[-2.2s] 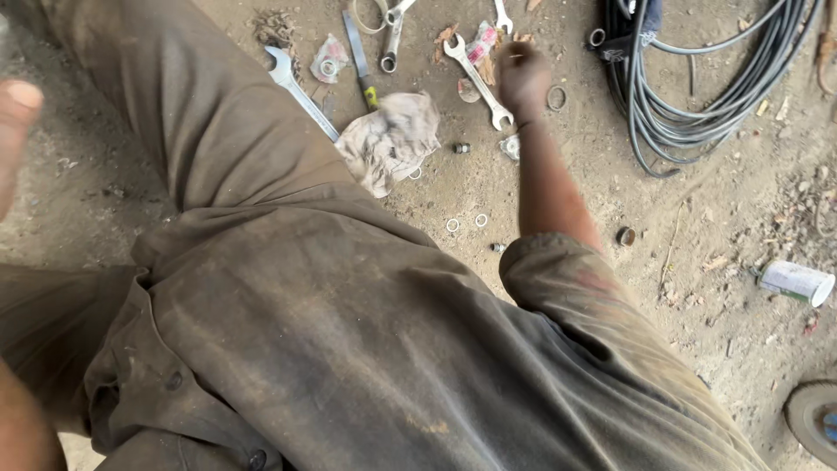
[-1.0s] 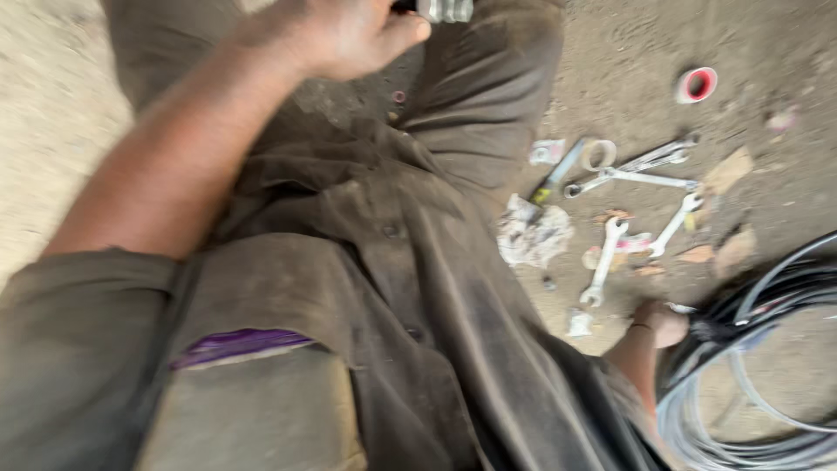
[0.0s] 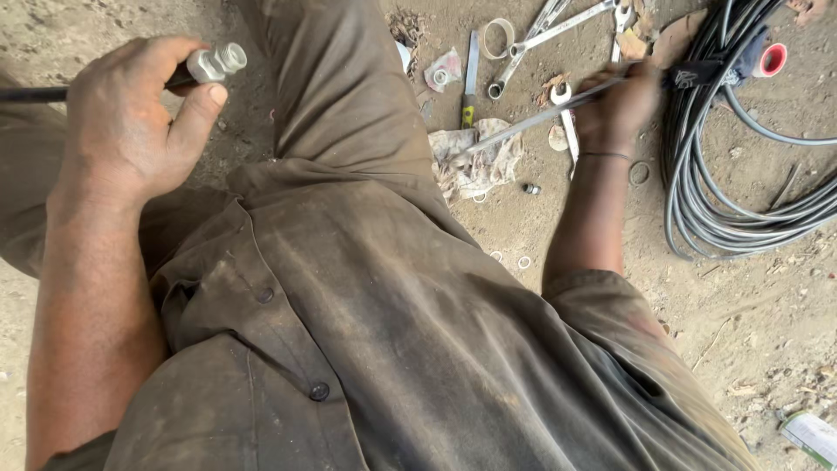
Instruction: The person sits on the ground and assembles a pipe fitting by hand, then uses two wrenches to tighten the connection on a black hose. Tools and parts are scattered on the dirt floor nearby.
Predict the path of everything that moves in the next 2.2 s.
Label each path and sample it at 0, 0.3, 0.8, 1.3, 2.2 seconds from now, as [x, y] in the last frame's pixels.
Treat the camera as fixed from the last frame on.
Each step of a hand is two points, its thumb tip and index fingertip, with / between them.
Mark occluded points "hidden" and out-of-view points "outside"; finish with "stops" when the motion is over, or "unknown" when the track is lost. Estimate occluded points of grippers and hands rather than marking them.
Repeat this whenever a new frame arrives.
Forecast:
black hose with metal fitting: [177, 76] [192, 67] [197, 78] [201, 105] [211, 115]
long offset ring wrench: [549, 114] [504, 113] [390, 118] [309, 90] [298, 107]
left hand: [212, 85]/[191, 61] [227, 75]/[206, 44] [236, 86]/[212, 59] [250, 108]/[215, 75] [256, 128]/[214, 90]
right hand: [648, 60]/[627, 71] [558, 61]/[552, 60] [365, 72]/[347, 90] [293, 79]/[297, 76] [260, 114]/[267, 95]

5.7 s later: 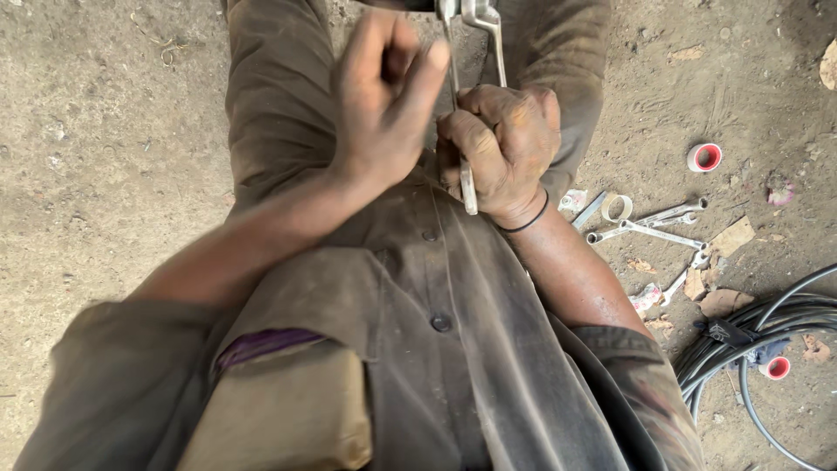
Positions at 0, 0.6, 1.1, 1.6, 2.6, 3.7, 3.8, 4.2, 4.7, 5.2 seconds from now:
black hose with metal fitting: [408, 4] hidden hidden hidden [478, 2] [494, 5] [494, 11] [485, 28] [509, 54] [519, 17]
long offset ring wrench: [501, 72] [509, 108] [496, 96] [482, 86] [513, 113] [520, 127] [516, 137] [511, 146] [541, 161] [558, 180]
double open-ended wrench: [458, 105] [414, 112] [451, 86] [437, 62] [372, 75] [378, 45] [378, 45] [371, 49] [386, 89] [398, 104]
left hand: [447, 31]/[427, 52] [475, 23]/[475, 37] outside/[504, 8] outside/[461, 1] [447, 57]/[447, 55] [458, 61]/[445, 74] [454, 55]/[439, 69] [493, 56]/[472, 76] [519, 19]/[504, 73] [532, 29]/[500, 110]
right hand: [437, 144]/[450, 112] [510, 115]/[505, 130] [494, 123]/[473, 161] [492, 101]/[467, 143] [504, 149]/[502, 178] [504, 171]/[505, 197] [502, 176]/[501, 204] [497, 186]/[499, 209] [542, 196]/[525, 216] [554, 213]/[550, 232]

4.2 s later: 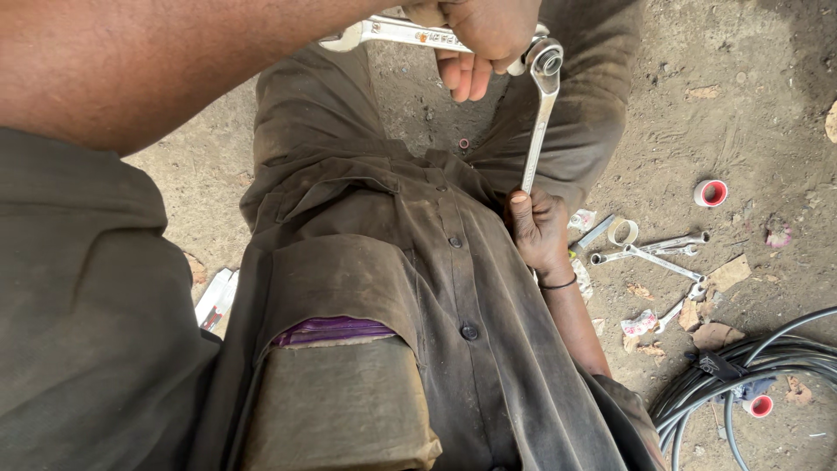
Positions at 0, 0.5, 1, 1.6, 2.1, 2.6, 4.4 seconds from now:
black hose with metal fitting: [536, 37] [565, 67] [594, 32] [685, 34] [730, 33] [705, 22] hidden
long offset ring wrench: [534, 157] [570, 176] [592, 197] [601, 184] [639, 167] [618, 140] [506, 92]
double open-ended wrench: [425, 37] [440, 80] [457, 98] [549, 133] [574, 135] [585, 129] [490, 69]
left hand: [549, 66]/[517, 82] [593, 34]/[557, 85] [621, 47]/[556, 120] [647, 67]/[637, 125] [674, 40]/[709, 71] outside/[700, 48] unknown
right hand: [516, 193]/[511, 217] [569, 210]/[543, 227] [588, 228]/[571, 245] [587, 211]/[552, 221] [632, 190]/[586, 199] [627, 159]/[574, 175] [484, 98]/[478, 120]

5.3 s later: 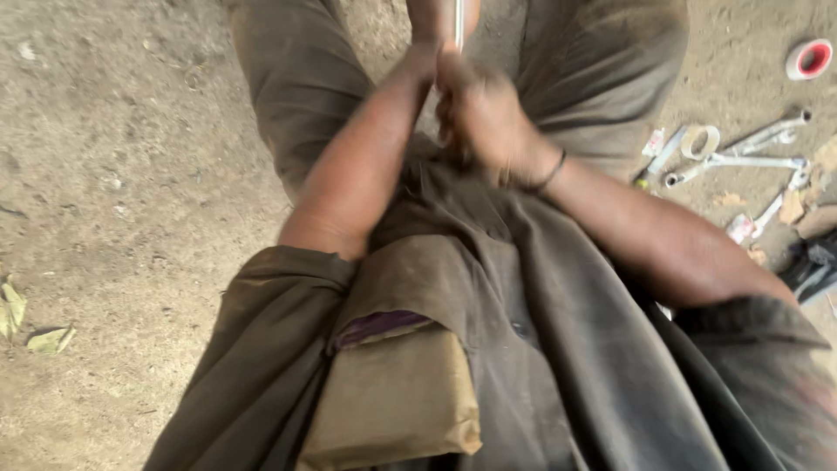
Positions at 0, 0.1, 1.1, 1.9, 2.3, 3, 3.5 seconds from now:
long offset ring wrench: [459, 39] [465, 36] [486, 63] [469, 67] stops
double open-ended wrench: hidden hidden [404, 50] [418, 37] [423, 37] [425, 34] [421, 41]
right hand: [449, 50]/[449, 93] [448, 62]/[452, 103] [470, 90]/[472, 117] [451, 116]/[467, 123] stops

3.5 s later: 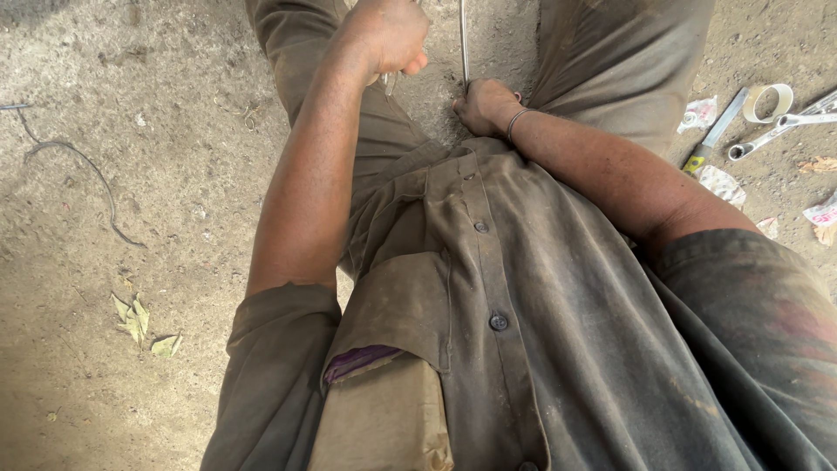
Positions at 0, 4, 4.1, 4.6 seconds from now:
black hose with metal fitting: hidden [359, 23] [344, 27] [325, 45]
long offset ring wrench: [463, 50] [481, 38] [478, 29] [483, 37]
double open-ended wrench: [400, 37] [472, 43] [470, 42] [472, 64]
left hand: [410, 39]/[410, 56] outside outside/[469, 1] outside/[456, 3]
right hand: [455, 103]/[477, 105] [475, 79]/[484, 76] [473, 76]/[488, 78] [461, 101]/[507, 51]

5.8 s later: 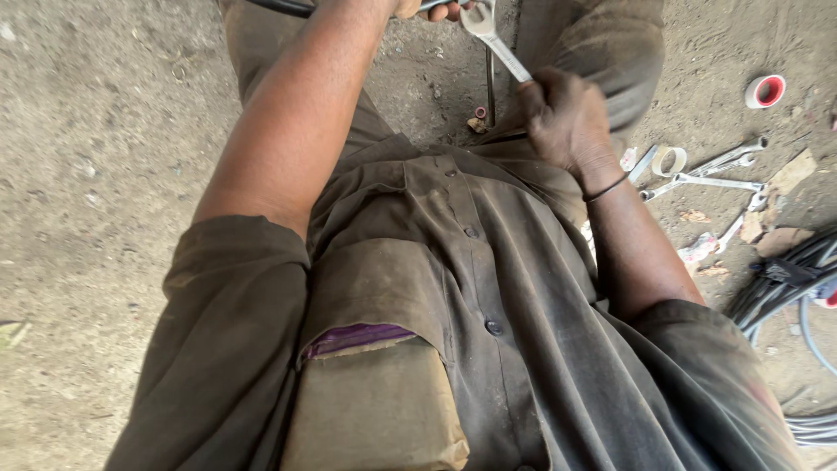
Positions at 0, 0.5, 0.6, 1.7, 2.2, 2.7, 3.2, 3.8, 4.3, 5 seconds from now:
black hose with metal fitting: [298, 9] [437, 5] [437, 5] hidden hidden [322, 16] [295, 23] [305, 19] [355, 6] [262, 10]
long offset ring wrench: [490, 79] [488, 72] [487, 74] [518, 43] [510, 43] [496, 25] [487, 46] [491, 57] [503, 44] [506, 31]
double open-ended wrench: [513, 65] [498, 63] [498, 64] [495, 60] [485, 56] [479, 54] [484, 71] [487, 44] [491, 54] [487, 47]
left hand: outside/[442, 16] outside/[446, 13] outside/[446, 13] [504, 34]/[481, 43] unknown
right hand: [526, 85]/[526, 98] [527, 98]/[517, 77] [527, 100]/[515, 76] [477, 70]/[528, 34] [482, 58]/[510, 36] [494, 83]/[514, 16] [491, 95]/[489, 93] [501, 74]/[493, 54] [477, 66]/[518, 38] [481, 44]/[501, 37]

